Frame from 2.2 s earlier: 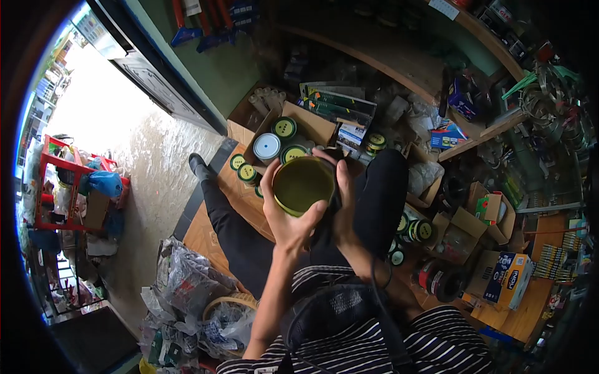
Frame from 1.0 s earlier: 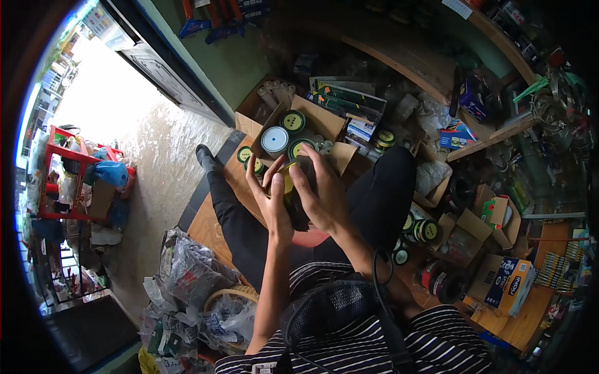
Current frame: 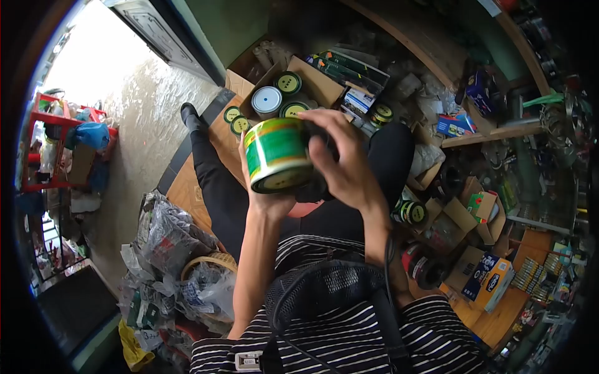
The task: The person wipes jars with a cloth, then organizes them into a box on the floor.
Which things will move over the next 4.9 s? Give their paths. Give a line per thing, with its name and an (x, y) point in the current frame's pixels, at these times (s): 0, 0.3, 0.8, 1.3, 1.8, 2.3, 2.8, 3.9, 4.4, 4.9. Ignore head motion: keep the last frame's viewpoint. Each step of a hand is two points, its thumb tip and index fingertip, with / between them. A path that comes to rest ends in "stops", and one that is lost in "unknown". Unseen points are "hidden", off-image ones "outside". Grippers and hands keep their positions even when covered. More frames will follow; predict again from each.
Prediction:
green paint can with yellow lid label: (278, 157) (303, 164) (301, 162) (292, 162) (289, 155) (299, 167) (280, 156) (291, 158) (260, 181) (284, 155)
black and grey cloth: (316, 164) (338, 174) (323, 152) (298, 157) (310, 170) (298, 146) (300, 166) (304, 170) (321, 154) (271, 140)
left hand: (239, 141)/(281, 129) (260, 146)/(301, 131) (269, 145)/(303, 133) (260, 147)/(291, 129) (254, 145)/(275, 115) (268, 144)/(288, 121) (250, 145)/(268, 116) (267, 141)/(293, 125) (261, 158)/(279, 136) (258, 142)/(276, 135)
right hand: (297, 162)/(302, 118) (307, 169)/(308, 121) (343, 146)/(339, 128) (305, 158)/(307, 134) (309, 161)/(317, 153) (301, 142)/(314, 146) (299, 155)/(306, 157) (302, 166)/(314, 165) (320, 139)/(322, 145) (286, 170)/(291, 115)

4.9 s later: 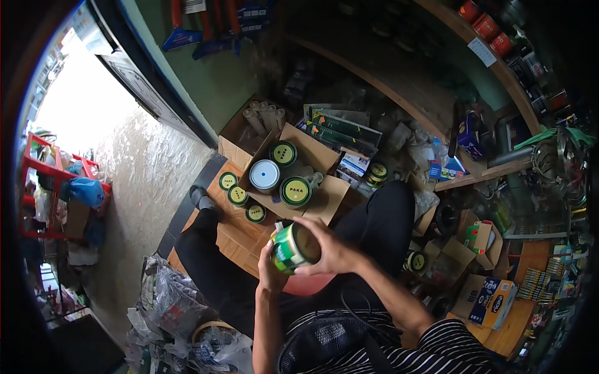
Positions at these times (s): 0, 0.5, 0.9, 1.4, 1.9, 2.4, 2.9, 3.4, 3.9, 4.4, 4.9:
green paint can with yellow lid label: (295, 248) (322, 158) (311, 175) stops
green paint can with yellow lid label: hidden hidden hidden hidden (403, 38) (401, 41) (406, 43) (400, 51) (366, 97) (323, 217) (361, 212)
black and grey cloth: (280, 234) (229, 211) (233, 195) (253, 204) (219, 205) (229, 193) (221, 193) (219, 194) (205, 175) (350, 251) (355, 219)
left hand: (268, 239)/(283, 225) (233, 210)/(228, 209) (232, 201)/(228, 202) (240, 209)/(238, 209) (192, 196)/(198, 203) (203, 187)/(211, 191) (201, 190)/(207, 191) (193, 190)/(201, 191) (178, 153)/(177, 162) (376, 297)/(402, 263) (356, 232)/(354, 191)
right hand: (301, 267)/(300, 213) (324, 174)/(314, 144) (321, 186)/(299, 166) (322, 189)/(305, 161) (401, 65)/(407, 52) (407, 60)/(409, 40) (410, 66)/(410, 52) (393, 51)/(409, 38) (390, 93)/(370, 88) (333, 204)/(301, 193) (343, 213)/(331, 177)

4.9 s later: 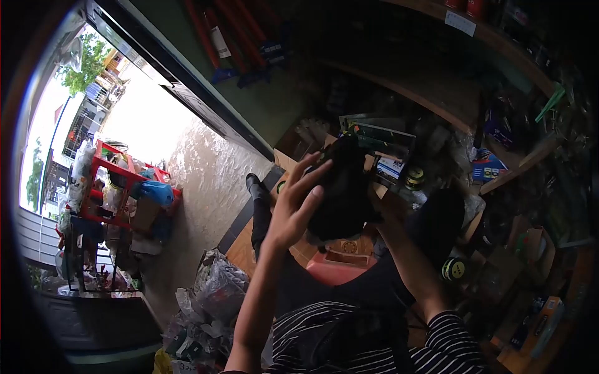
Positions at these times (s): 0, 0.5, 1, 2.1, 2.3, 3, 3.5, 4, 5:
green paint can with yellow lid label: (335, 182) (328, 200) (323, 204) (310, 211) (284, 205) (285, 198) (295, 211) (295, 205) (302, 205)
black and grey cloth: (339, 192) (330, 200) (325, 206) (304, 212) (282, 209) (280, 196) (289, 210) (289, 204) (318, 193)
left hand: (311, 187)/(318, 161) (315, 219)/(332, 206) (317, 217)/(328, 207) (324, 208)/(311, 188) (304, 190)/(292, 171) (303, 190)/(291, 171) (287, 195)/(293, 181) (297, 197)/(303, 186) (282, 203)/(290, 186)
right hand: (339, 192)/(334, 165) (332, 226)/(337, 189) (336, 239)/(343, 198) (302, 234)/(298, 195) (313, 224)/(302, 203) (292, 238)/(291, 187) (305, 222)/(300, 212) (311, 225)/(303, 212) (315, 220)/(313, 199)

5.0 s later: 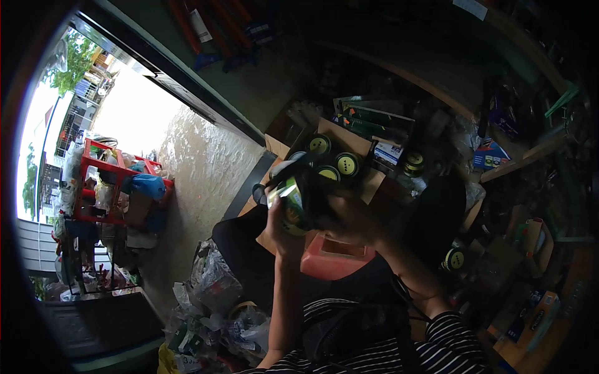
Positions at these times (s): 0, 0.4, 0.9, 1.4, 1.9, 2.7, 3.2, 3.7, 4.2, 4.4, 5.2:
green paint can with yellow lid label: (294, 203) (284, 203) (293, 202) (299, 208) (282, 205) (311, 245) (318, 205) (291, 210) (295, 215) (302, 210) (301, 205)
black and grey cloth: (312, 190) (306, 191) (313, 192) (257, 226) (278, 198) (293, 224) (348, 197) (314, 197) (323, 200) (318, 195) (297, 237)
left hand: (271, 201)/(280, 181) (250, 198)/(275, 179) (277, 206)/(296, 183) (290, 207)/(308, 184) (255, 206)/(277, 184) (305, 211)/(313, 190) (276, 213)/(298, 170) (270, 206)/(289, 175) (268, 209)/(291, 187) (276, 207)/(296, 188) (273, 206)/(291, 182)
right hand: (309, 222)/(306, 196) (317, 215)/(317, 203) (313, 226)/(311, 210) (271, 251)/(257, 215) (275, 257)/(260, 233) (291, 194)/(287, 194) (357, 183)/(337, 168) (325, 197)/(320, 177) (347, 178)/(329, 163) (343, 170)/(325, 149) (320, 235)/(304, 229)

